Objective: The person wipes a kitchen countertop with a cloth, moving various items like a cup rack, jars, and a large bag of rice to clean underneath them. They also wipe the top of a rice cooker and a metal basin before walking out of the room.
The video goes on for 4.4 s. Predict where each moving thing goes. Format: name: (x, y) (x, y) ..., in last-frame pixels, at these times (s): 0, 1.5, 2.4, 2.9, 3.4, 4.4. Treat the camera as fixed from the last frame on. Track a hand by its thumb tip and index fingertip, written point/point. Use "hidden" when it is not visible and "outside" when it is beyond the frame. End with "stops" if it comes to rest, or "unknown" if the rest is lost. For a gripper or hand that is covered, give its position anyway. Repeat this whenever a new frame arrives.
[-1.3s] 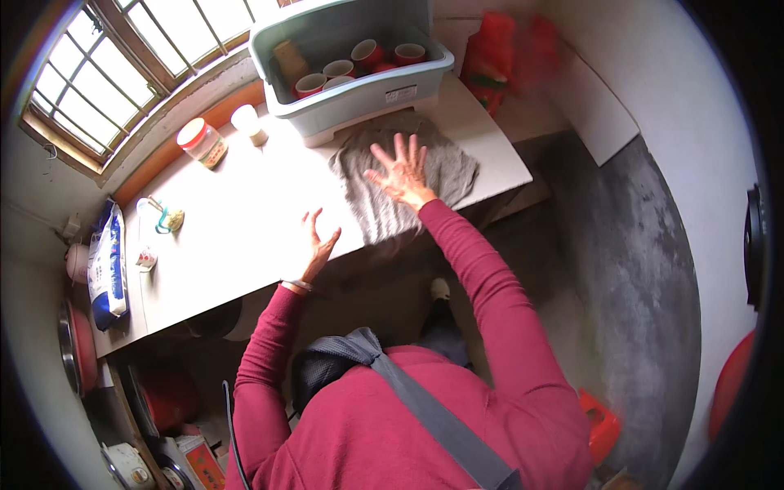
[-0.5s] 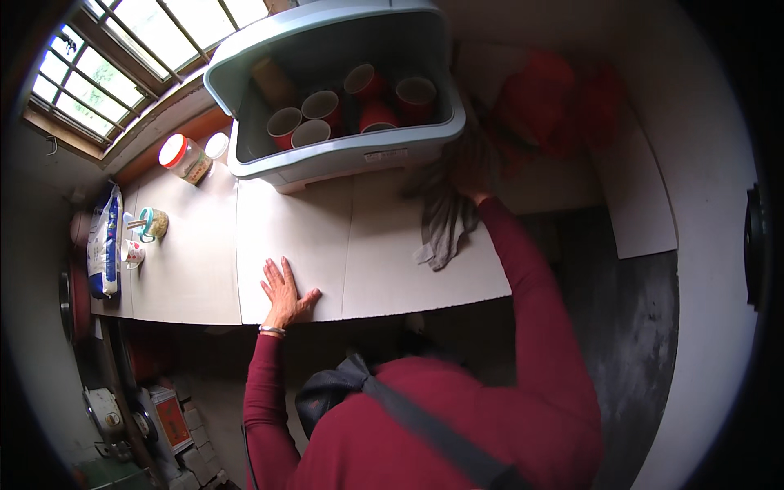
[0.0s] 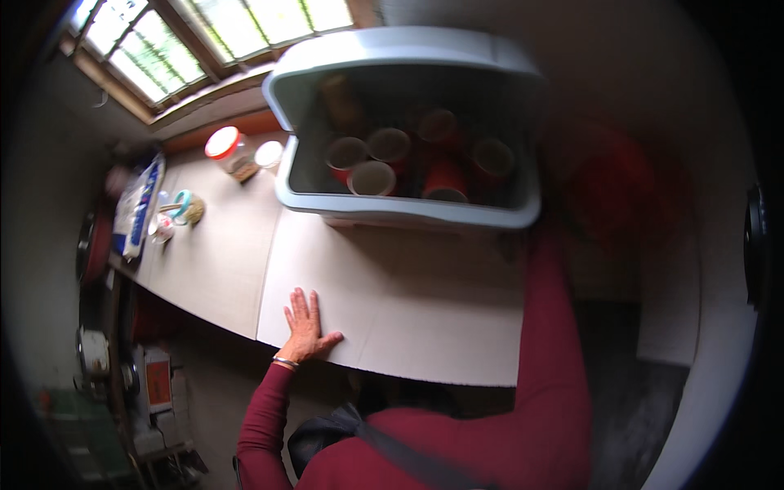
gray cloth: (512, 241) (438, 291) (396, 279) (463, 323) (381, 310) (323, 273)
left hand: (341, 338)/(309, 293) (352, 325)/(318, 281) unknown
right hand: (518, 193)/(528, 177) (432, 264)/(445, 242) (363, 305)/(360, 282) (423, 345)/(432, 320) (373, 336)/(379, 306) (302, 252)/(312, 228)

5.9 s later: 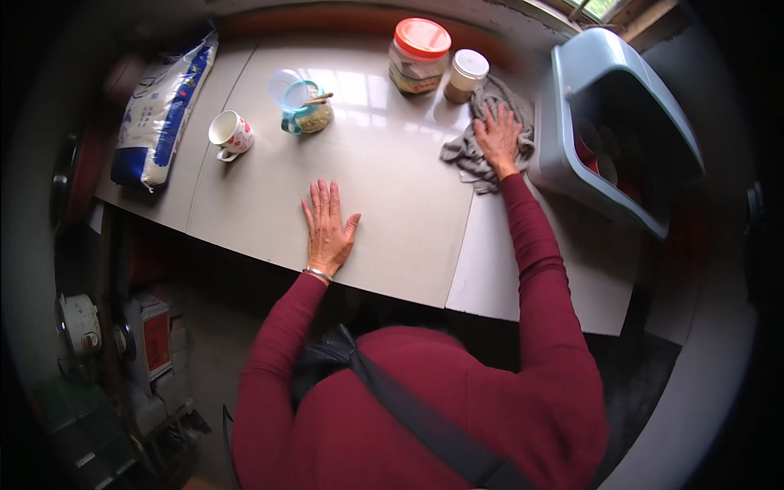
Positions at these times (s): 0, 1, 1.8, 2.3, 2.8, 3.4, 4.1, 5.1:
gray cloth: (488, 141) (482, 277) (474, 221) (437, 171) (437, 171) (437, 171) (437, 171) (413, 61)
small jar with white lid: (466, 76) (466, 76) (466, 76) (466, 76) (495, 86) (520, 121) stops
clear jar with red lid: (418, 56) (418, 56) (418, 56) (418, 56) (418, 56) (418, 56) (479, 81) (475, 81)
left hand: (357, 213)/(332, 182) (363, 214)/(341, 180) (331, 220)/(319, 190) (325, 225)/(315, 195) stops
right hand: (475, 124)/(487, 106) (435, 279)/(447, 255) (437, 220)/(442, 204) (448, 112)/(453, 125) (474, 90)/(504, 88) (417, 113)/(486, 93) (453, 87)/(526, 86) (427, 36)/(432, 34)

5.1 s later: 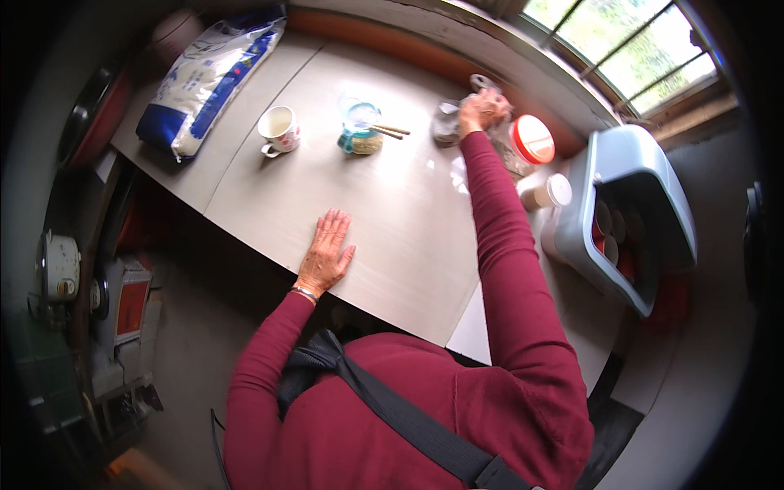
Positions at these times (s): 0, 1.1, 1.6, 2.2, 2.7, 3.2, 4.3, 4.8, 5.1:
gray cloth: (466, 113) (453, 246) (405, 283) (366, 243) (371, 249) stops
teal container with chopsticks: (361, 130) (361, 130) (361, 130) (361, 130) (366, 131) (491, 208) (489, 219) stops
white mug with red pattern: (279, 130) (279, 130) (279, 130) (279, 130) (279, 130) (279, 130) (279, 130) (279, 130) (296, 129)
left hand: (351, 247)/(346, 216) (359, 249)/(350, 215) (300, 228)/(292, 196) (284, 205)/(259, 185) unknown
right hand: (483, 91)/(487, 90) (448, 233)/(461, 210) (401, 294)/(403, 267) (345, 214)/(378, 177) (355, 143)/(399, 101) (469, 212)/(531, 199) (469, 260)/(513, 256) (292, 157)/(291, 111) (293, 147)/(292, 126)

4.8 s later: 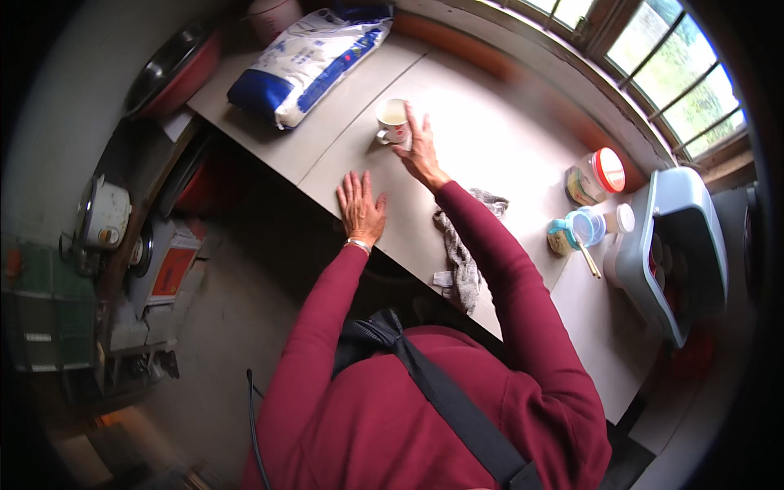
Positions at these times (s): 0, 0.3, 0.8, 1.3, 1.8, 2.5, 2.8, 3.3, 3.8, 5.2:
gray cloth: (462, 249) (462, 249) (462, 249) (462, 249) (462, 249) (465, 234) (494, 179) (386, 168) (481, 221) (355, 181)
white mug with red pattern: (394, 122) (402, 124) (524, 188) (567, 308) (603, 320) stops
left hand: (383, 194)/(363, 171) (382, 195)/(362, 173) (380, 192)/(361, 169) (374, 190)/(357, 166) (373, 189)/(358, 167) (381, 193)/(363, 170) (381, 194)/(363, 172) (361, 193)/(342, 173) (290, 214)/(277, 199) (244, 124)/(247, 127)
right hand: (395, 148)/(404, 105) (394, 140)/(397, 120) (506, 199)/(521, 184) (547, 313)/(564, 305) (595, 323)/(607, 320) (443, 228)/(454, 201) (485, 160)/(500, 145) (381, 182)/(372, 167) (466, 215)/(473, 193) (368, 41)/(376, 47)

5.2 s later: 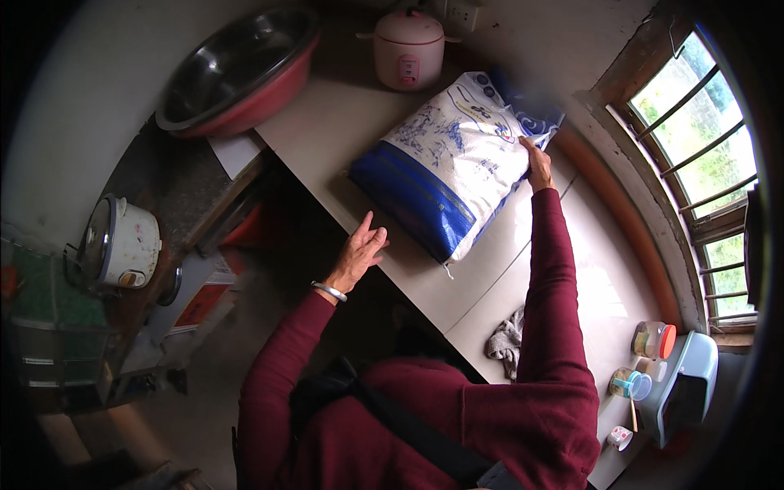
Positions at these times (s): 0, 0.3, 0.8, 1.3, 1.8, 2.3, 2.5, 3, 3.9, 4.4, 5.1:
blue and white rice bag: (456, 159) (456, 182) (441, 243) (426, 236) (412, 219) (410, 235) (409, 224) (438, 251) (382, 234) (385, 237) (355, 231)
left hand: (383, 229)/(369, 214) (362, 208)/(368, 207) (326, 191)/(335, 192) (329, 194)/(353, 210) (332, 227)/(354, 238) (334, 228)/(357, 228) (316, 240)/(344, 229) (370, 331)/(368, 318) (378, 345)/(370, 332) (364, 351)/(355, 342) (332, 350)/(316, 374)
right hand: (522, 139)/(521, 142) (528, 198)/(522, 198) (463, 316)/(460, 316) (548, 239)/(538, 240) (523, 192)/(526, 193) (507, 152)/(500, 143) (492, 124)/(486, 113) (406, 107)/(397, 107) (316, 150)/(308, 148) (324, 155)/(317, 152) (313, 158)/(308, 147)

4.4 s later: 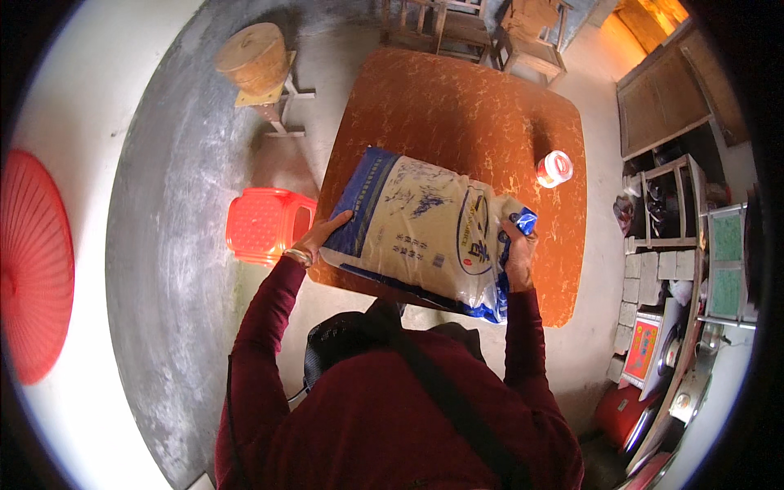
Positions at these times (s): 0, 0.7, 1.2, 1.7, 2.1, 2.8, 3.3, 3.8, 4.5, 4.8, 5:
blue and white rice bag: (426, 233) (440, 229) (479, 262) (479, 262) hidden hidden hidden hidden hidden hidden hidden
left hand: (349, 212)/(357, 222) (357, 201)/(343, 195) (560, 300)/(559, 270) (645, 420)/(650, 410) (621, 487)/(623, 483) outside unknown
right hand: (505, 222)/(509, 217) (512, 229)/(524, 232) (548, 406)/(544, 402) (572, 475)/(569, 470) outside unknown

